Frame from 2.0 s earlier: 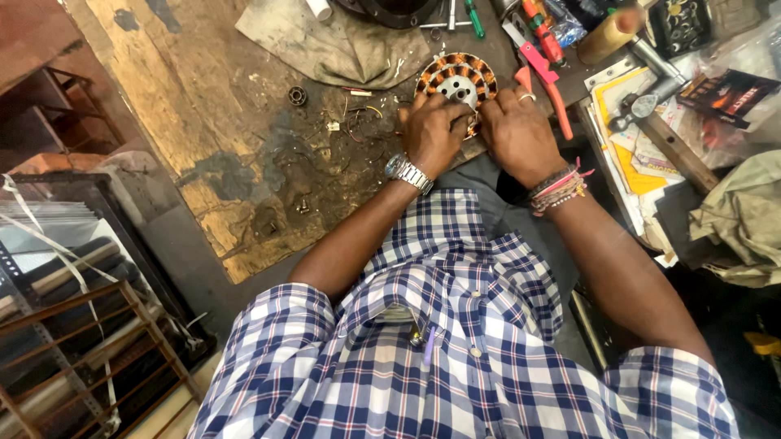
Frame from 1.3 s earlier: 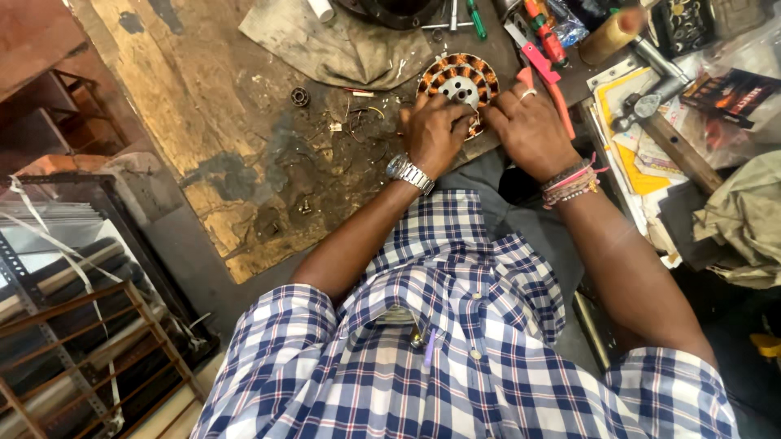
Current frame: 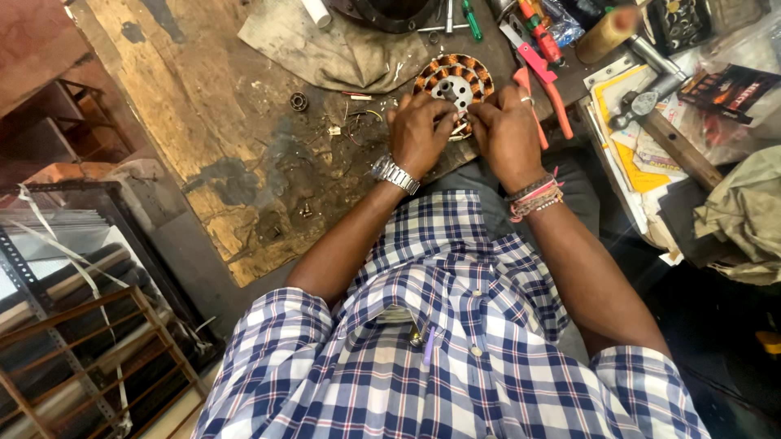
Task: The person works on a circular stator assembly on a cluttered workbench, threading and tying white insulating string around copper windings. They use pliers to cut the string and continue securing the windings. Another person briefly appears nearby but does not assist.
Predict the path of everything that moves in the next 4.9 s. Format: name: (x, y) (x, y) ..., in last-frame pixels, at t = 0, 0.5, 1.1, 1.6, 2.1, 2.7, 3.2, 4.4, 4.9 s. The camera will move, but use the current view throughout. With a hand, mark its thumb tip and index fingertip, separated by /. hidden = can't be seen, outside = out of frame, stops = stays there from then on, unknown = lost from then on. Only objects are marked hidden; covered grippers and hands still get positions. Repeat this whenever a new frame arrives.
left hand: (455, 116)/(451, 113) (458, 122)/(455, 116) (434, 132)/(436, 119) (447, 127)/(444, 124) (449, 116)/(447, 111) (453, 117)/(452, 109) (454, 120)/(454, 111) (456, 115)/(457, 107) (460, 125)/(463, 108)

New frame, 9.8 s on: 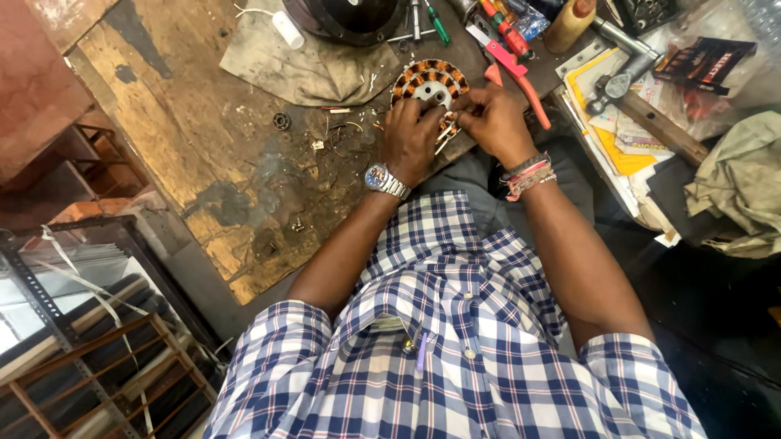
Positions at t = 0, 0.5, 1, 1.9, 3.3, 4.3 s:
left hand: (437, 121)/(443, 106) (440, 120)/(446, 105) (443, 121)/(444, 107) (436, 121)/(444, 109) (438, 130)/(437, 122) (419, 146)/(421, 138)

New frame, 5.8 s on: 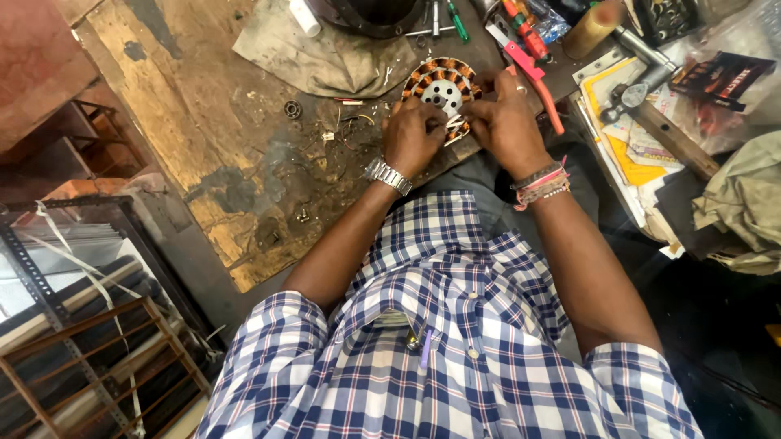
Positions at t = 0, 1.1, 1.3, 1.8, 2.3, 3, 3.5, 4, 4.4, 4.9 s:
left hand: (440, 130)/(441, 122) (438, 126)/(440, 122) (438, 127)/(439, 123) (439, 127)/(437, 123) (437, 123)/(436, 119) (446, 135)/(443, 117) (445, 139)/(436, 118) (436, 133)/(432, 117) (434, 113)/(435, 107) (450, 113)/(450, 107)
right hand: (472, 122)/(464, 110) (462, 119)/(453, 116) (465, 114)/(454, 111) (478, 129)/(477, 108) (461, 137)/(459, 124) (468, 131)/(469, 118) (474, 124)/(468, 96) (472, 127)/(465, 105) (473, 125)/(464, 99) (470, 120)/(464, 99)

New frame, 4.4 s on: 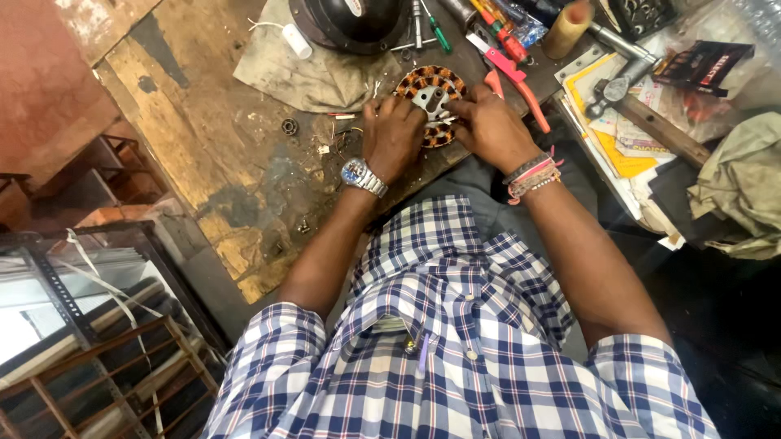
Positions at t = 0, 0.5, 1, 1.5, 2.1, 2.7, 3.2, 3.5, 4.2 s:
left hand: (423, 122)/(423, 116) (437, 121)/(437, 116) (439, 123)/(437, 117) (443, 117)/(447, 107) (439, 125)/(443, 114) (445, 116)/(452, 107) (443, 117)/(442, 112) (435, 117)/(438, 110) (434, 128)/(445, 121)
right hand: (460, 131)/(450, 107) (458, 126)/(451, 107) (456, 126)/(454, 107) (459, 124)/(456, 106) (461, 124)/(457, 106) (463, 123)/(460, 109) (451, 386)/(451, 389) (412, 372)/(410, 369) (433, 333)/(423, 327)

